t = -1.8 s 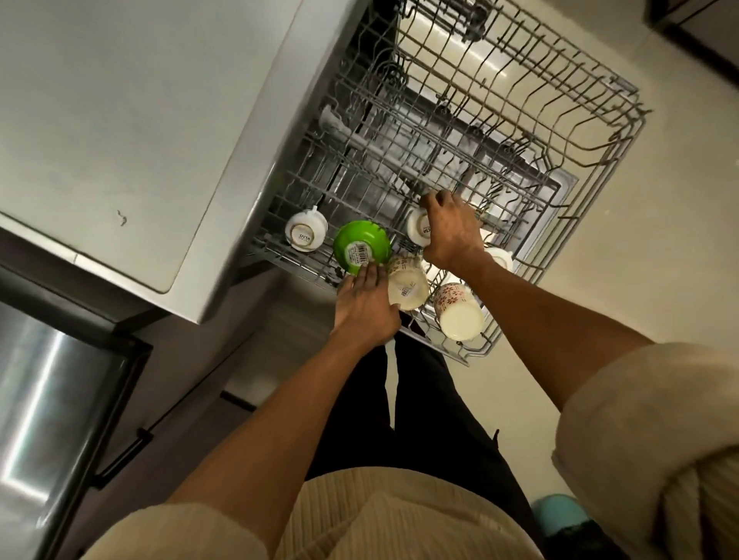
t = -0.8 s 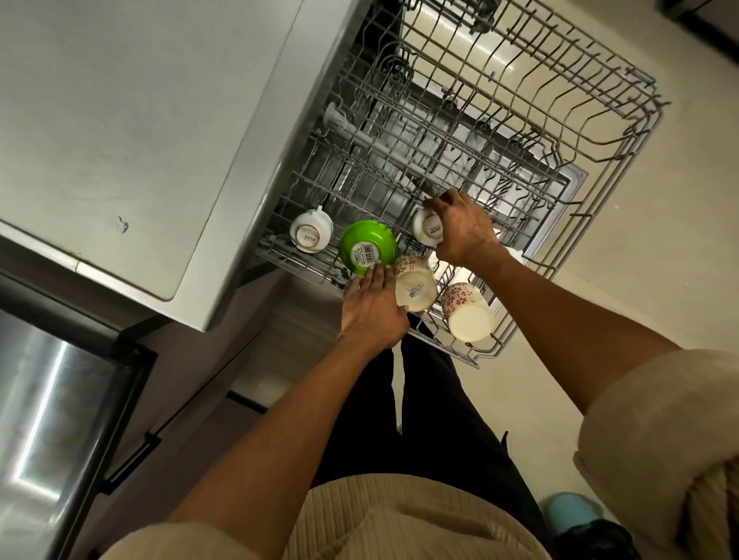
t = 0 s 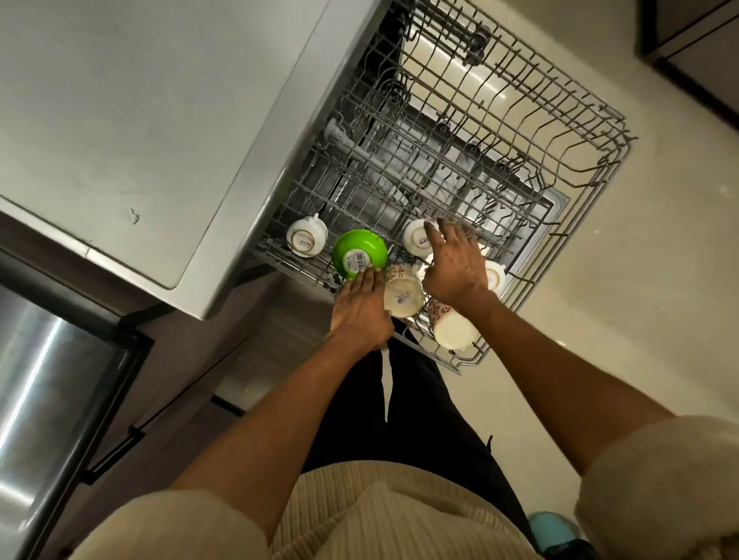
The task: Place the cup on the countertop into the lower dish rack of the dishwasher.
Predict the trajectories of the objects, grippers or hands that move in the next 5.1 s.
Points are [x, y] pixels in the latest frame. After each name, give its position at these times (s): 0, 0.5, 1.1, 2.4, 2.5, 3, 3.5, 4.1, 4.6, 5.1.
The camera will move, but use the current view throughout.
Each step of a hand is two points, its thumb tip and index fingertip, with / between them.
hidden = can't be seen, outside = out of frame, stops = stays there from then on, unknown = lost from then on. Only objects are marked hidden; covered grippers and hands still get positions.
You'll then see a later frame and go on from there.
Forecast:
white cup with orange pattern: hidden hidden outside outside outside outside outside [421, 256] [426, 222] [385, 208]
left hand: [387, 309]/[376, 264] [385, 286]/[374, 226] [109, 378]/outside outside outside outside [50, 307]/outside [433, 238]/[406, 224] [414, 272]/[398, 262] [387, 305]/[362, 269]
right hand: [427, 273]/[431, 221] [388, 283]/[391, 223] [116, 361]/[11, 284] outside outside outside [1, 190]/[16, 203] [431, 274]/[412, 183] [426, 249]/[420, 191] [396, 234]/[382, 185]

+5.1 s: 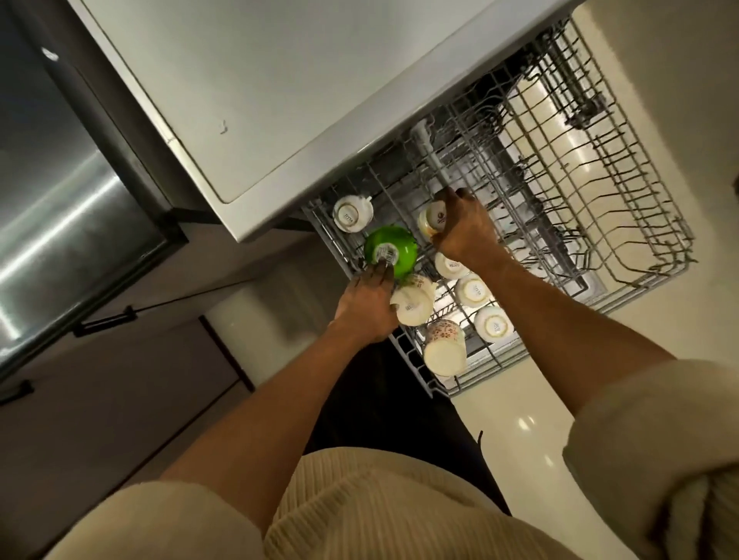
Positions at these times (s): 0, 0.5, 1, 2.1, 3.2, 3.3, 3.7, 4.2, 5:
white cup with orange pattern: [434, 218] [423, 226] [422, 230] [426, 230] stops
left hand: [395, 306]/[388, 263] [390, 306]/[389, 265] [389, 306]/[391, 267] [391, 303]/[392, 265] [390, 302]/[391, 263] [388, 302]/[391, 262] [378, 305]/[375, 258] [275, 323]/[243, 253] outside
right hand: [432, 246]/[440, 198] [410, 255]/[430, 205] [420, 254]/[427, 210] [425, 250]/[430, 214] [431, 260]/[443, 206] [435, 261]/[444, 210] [402, 294]/[412, 245] [278, 319]/[260, 245] outside

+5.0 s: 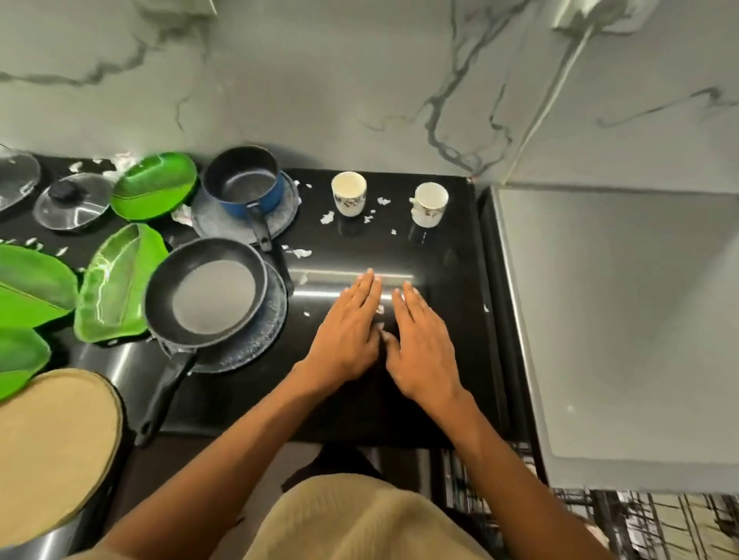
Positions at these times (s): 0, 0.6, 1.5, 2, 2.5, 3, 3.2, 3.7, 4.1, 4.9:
cream floral cup: [349, 193] [349, 193] [398, 266] [515, 365] outside outside [624, 550] [596, 505] [584, 501] [584, 500]
left hand: [375, 322]/[375, 275] [347, 226]/[335, 184] [399, 282]/[390, 245] [528, 382]/[517, 341] outside outside outside/[559, 546] outside/[547, 536] outside/[551, 535] outside/[551, 533]
right hand: [387, 334]/[400, 292] [355, 223]/[361, 185] [402, 289]/[412, 263] [508, 401]/[553, 372] outside outside outside/[654, 549] [600, 524]/[613, 493] [582, 517]/[596, 491] [581, 514]/[598, 488]

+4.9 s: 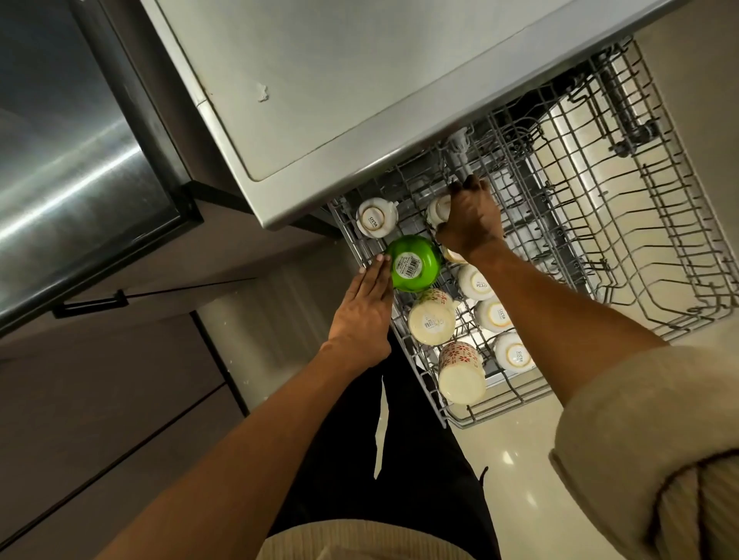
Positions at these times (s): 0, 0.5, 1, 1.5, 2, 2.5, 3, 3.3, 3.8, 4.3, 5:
white floral cup with handle: outside outside outside outside outside outside outside outside outside outside [196, 100]
left hand: [382, 330]/[391, 267] [382, 329]/[391, 266] [385, 324]/[393, 264] [378, 320]/[382, 252] [154, 301]/[67, 198] outside outside outside outside outside [163, 150]/[148, 19]
right hand: [436, 228]/[452, 189] [436, 240]/[451, 177] [430, 261]/[465, 198] [384, 336]/[401, 253] [187, 305]/[118, 177] outside outside outside outside outside [166, 157]/[185, 55]

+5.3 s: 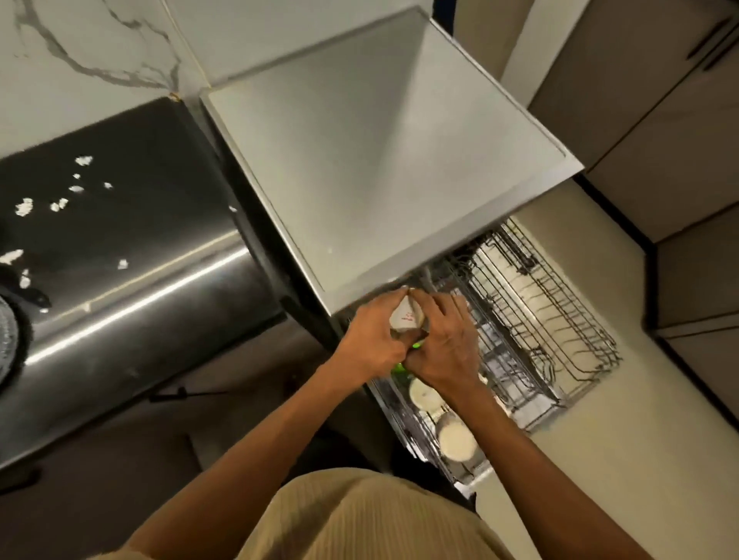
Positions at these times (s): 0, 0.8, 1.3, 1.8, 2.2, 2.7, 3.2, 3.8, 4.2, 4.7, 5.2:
white floral cup with handle: [405, 315] [415, 300] [408, 286] [407, 291] [406, 293] [409, 296] stops
left hand: [421, 336]/[411, 295] [414, 371]/[390, 341] [399, 377]/[388, 338] [397, 382]/[388, 340] [398, 382]/[388, 339] [399, 384]/[388, 340] [400, 382]/[388, 340] [399, 383]/[388, 340] [399, 382]/[389, 339] [408, 387]/[396, 346] [414, 412]/[399, 369]
right hand: [401, 335]/[415, 294] [413, 315]/[425, 275] [404, 296]/[415, 267] [404, 305]/[414, 273] [399, 306]/[414, 275] [404, 311]/[421, 278] [414, 314]/[421, 286] [409, 305]/[415, 283] [406, 310]/[412, 275] [423, 344]/[430, 308] [418, 402]/[420, 354]

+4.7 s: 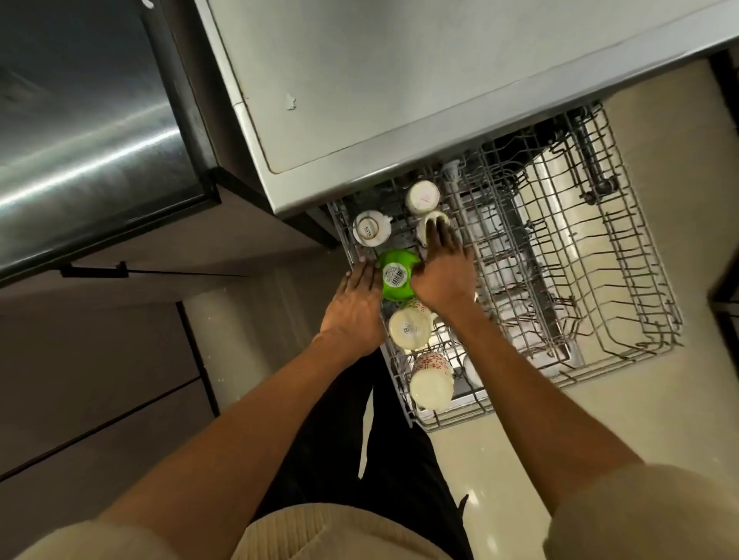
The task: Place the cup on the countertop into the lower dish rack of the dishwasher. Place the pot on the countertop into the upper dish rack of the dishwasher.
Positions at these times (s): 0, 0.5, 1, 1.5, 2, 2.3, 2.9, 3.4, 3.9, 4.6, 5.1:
blue frying pan with black interior: hidden hidden outside outside outside outside outside outside outside outside [233, 319]
left hand: [379, 315]/[377, 260] [374, 348]/[366, 294] [241, 399]/[211, 332] outside outside outside outside outside outside outside [147, 393]/[198, 362]
right hand: [415, 265]/[437, 220] [379, 340]/[397, 281] [227, 403]/[221, 328] outside outside outside outside outside outside [90, 478]/[92, 468] [277, 490]/[289, 457]

